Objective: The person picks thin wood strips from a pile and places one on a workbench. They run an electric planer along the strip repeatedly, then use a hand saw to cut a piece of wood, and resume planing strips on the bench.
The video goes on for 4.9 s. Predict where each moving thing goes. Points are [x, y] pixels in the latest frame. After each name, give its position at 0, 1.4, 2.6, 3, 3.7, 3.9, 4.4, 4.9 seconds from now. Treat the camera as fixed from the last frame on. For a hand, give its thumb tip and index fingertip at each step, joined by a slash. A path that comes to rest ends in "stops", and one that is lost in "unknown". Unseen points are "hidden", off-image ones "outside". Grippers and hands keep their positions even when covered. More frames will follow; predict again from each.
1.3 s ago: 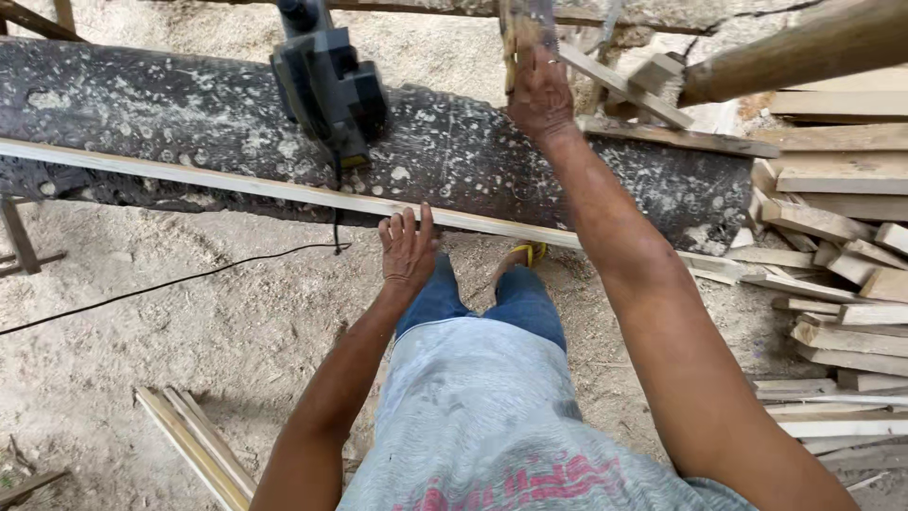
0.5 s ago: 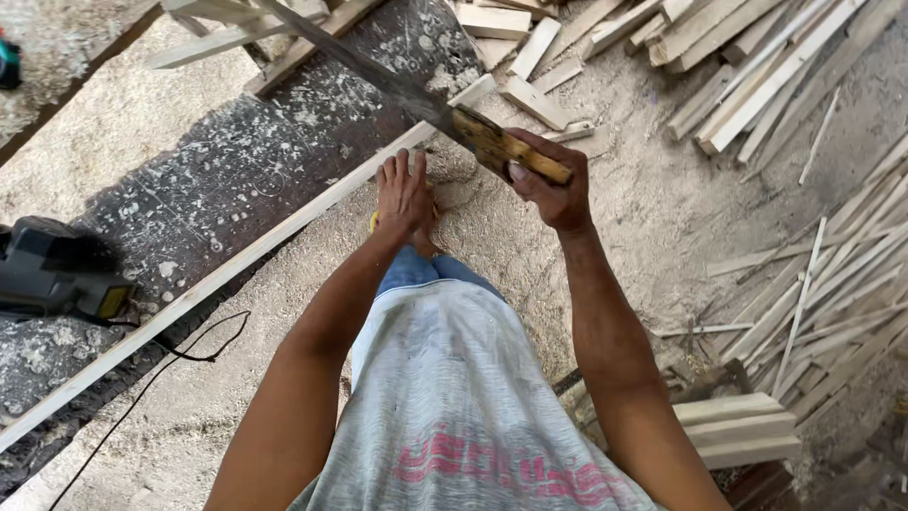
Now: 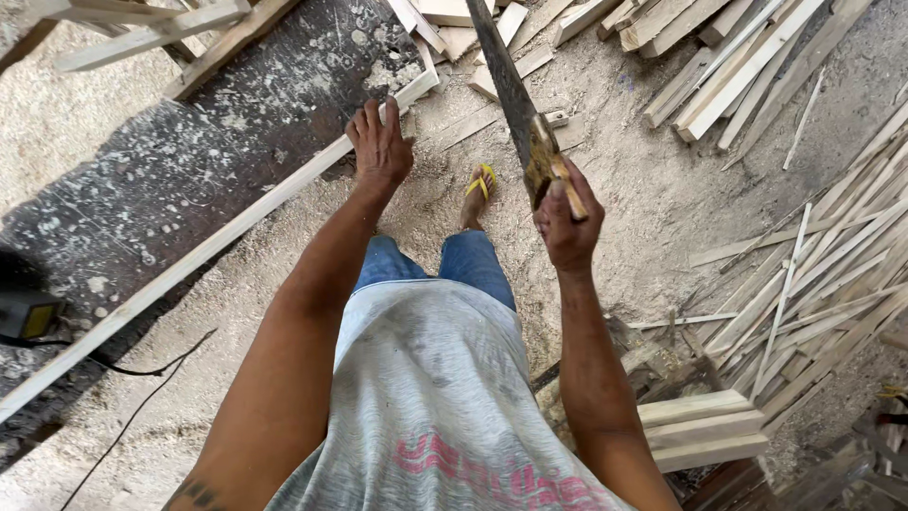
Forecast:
hand saw with wooden handle: [508, 88] [448, 38] [435, 31] [433, 22] [437, 28] [475, 77] [478, 83] [473, 74]
long thin pale wood strip: [213, 246] [249, 193] [241, 202] [247, 199] [243, 201] [245, 199] stops
left hand: [417, 134]/[389, 81] [433, 32]/[419, 45] [429, 71]/[415, 64] [415, 76]/[413, 67] [407, 70]/[410, 62] stops
right hand: [564, 184]/[559, 156] [503, 116]/[500, 88] [483, 100]/[484, 65] [476, 85]/[477, 54] [479, 94]/[479, 55] [529, 146]/[530, 111] [535, 151]/[532, 116] [528, 142]/[528, 105]

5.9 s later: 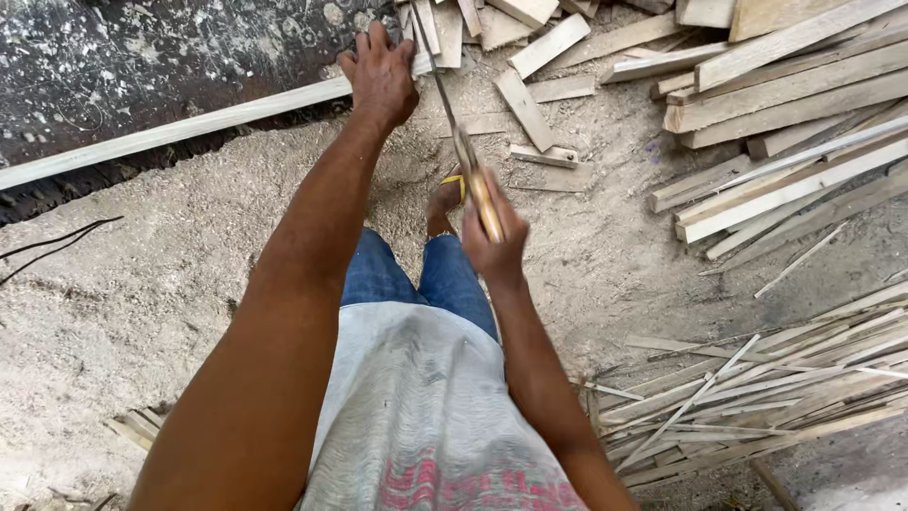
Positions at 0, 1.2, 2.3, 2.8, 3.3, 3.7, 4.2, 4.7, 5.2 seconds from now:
hand saw with wooden handle: [438, 85] [451, 139] [479, 150] [143, 60] outside outside stops
long thin pale wood strip: [153, 136] [150, 140] [143, 147] outside outside [52, 212] [350, 375] [445, 468] outside
left hand: [401, 66]/[414, 59] [396, 69]/[411, 62] [434, 51]/[416, 53] [145, 111]/[108, 102] [69, 162]/[47, 131] [154, 196]/[150, 171] [332, 406]/[341, 387] outside/[472, 482] outside
right hand: [468, 197]/[484, 161] [484, 242]/[498, 211] [528, 276]/[547, 245] [299, 201]/[263, 167] [108, 97]/[22, 50] [139, 138]/[203, 173] [499, 435]/[494, 398] outside outside

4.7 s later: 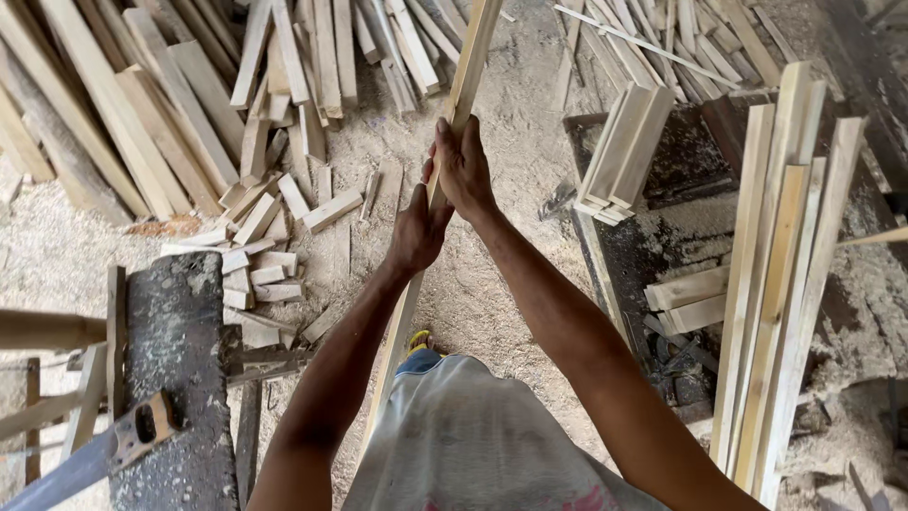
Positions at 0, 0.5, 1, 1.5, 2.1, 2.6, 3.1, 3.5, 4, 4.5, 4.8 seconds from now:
long thin pale wood strip: [430, 213] [498, 126] [642, 179] [711, 311] [767, 355] [759, 324] [797, 271] [797, 271] hidden hidden hidden
left hand: [449, 203]/[433, 188] [517, 127]/[499, 100] [599, 138]/[628, 137] [764, 288]/[745, 290] [825, 316]/[786, 315] [792, 297]/[760, 306] [713, 299]/[692, 296] [504, 233]/[492, 244] [412, 183]/[407, 196] [394, 60]/[384, 62] [389, 55]/[384, 63]
right hand: [445, 109]/[445, 116] [523, 37]/[559, 13] [614, 183]/[654, 172] [687, 395]/[709, 393] [763, 468]/[783, 473] [758, 443]/[784, 434] [714, 329]/[719, 322] [542, 248]/[542, 245] [427, 152]/[429, 152] [399, 78]/[404, 83] [389, 67]/[405, 80]

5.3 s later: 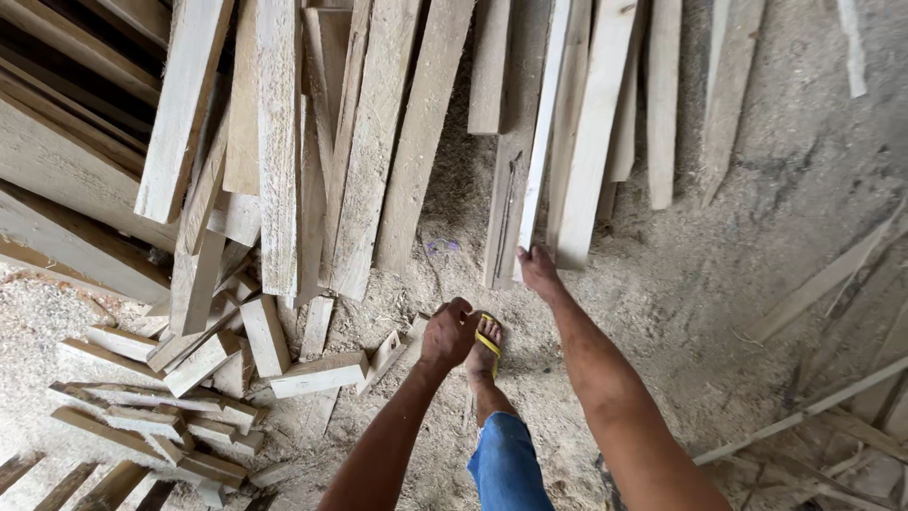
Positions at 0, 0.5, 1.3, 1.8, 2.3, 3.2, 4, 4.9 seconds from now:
long thin pale wood strip: [556, 57] [462, 51] outside outside outside outside outside outside
left hand: [495, 297]/[481, 297] [460, 330]/[429, 316] outside outside outside outside outside outside
right hand: [499, 233]/[500, 246] [391, 462]/[427, 450] outside outside outside outside outside outside

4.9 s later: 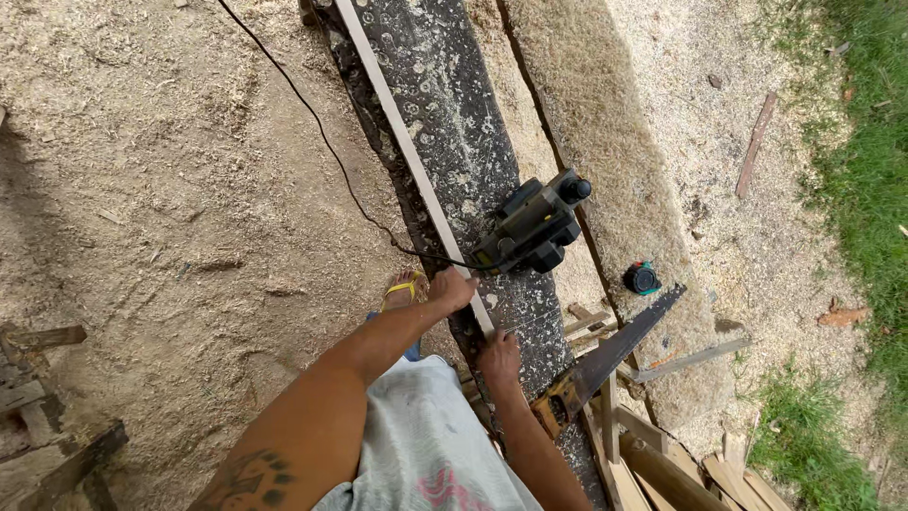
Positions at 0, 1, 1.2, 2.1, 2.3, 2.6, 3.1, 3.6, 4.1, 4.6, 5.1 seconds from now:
hand saw with wooden handle: [607, 358] [618, 350] [613, 350] [620, 327] stops
long thin pale wood strip: [430, 202] [436, 246] [443, 257] [423, 232] [418, 218] [418, 213] [418, 213] [418, 213] [418, 213] [510, 427] [503, 413]
dark electric planer: [533, 224] [533, 224] [533, 224] [533, 224] [533, 224] [529, 228] [508, 395] outside outside outside [545, 502]
left hand: [479, 274]/[457, 277] [499, 342]/[474, 332] [499, 350]/[480, 346] [495, 345]/[463, 353] [495, 340]/[468, 348] [458, 302]/[435, 313] [443, 403]/[437, 416] [518, 476]/[513, 436] [537, 499]/[532, 458] [544, 485]/[532, 449] [541, 477]/[527, 443]
right hand: [468, 315]/[487, 306] [552, 379]/[579, 376] [552, 382]/[572, 386] [552, 303]/[572, 297] [529, 238]/[567, 233] [557, 210]/[543, 223] [527, 428]/[528, 424] outside outside outside outside

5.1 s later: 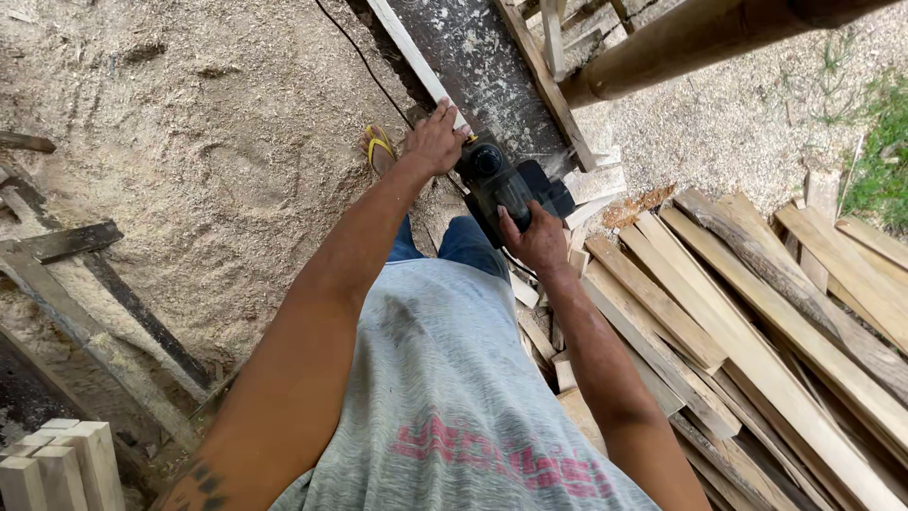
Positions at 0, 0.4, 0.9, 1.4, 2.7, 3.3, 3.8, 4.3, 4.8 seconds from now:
long thin pale wood strip: [394, 28] outside stops
dark electric planer: [506, 187] [468, 126] [407, 41] outside outside outside outside outside outside
left hand: [471, 121]/[455, 95] [404, 99]/[383, 79] [371, 70]/[351, 54] outside outside outside outside outside outside
right hand: [499, 208]/[518, 208] [450, 137]/[476, 142] [368, 18]/[407, 33] outside outside outside outside outside outside

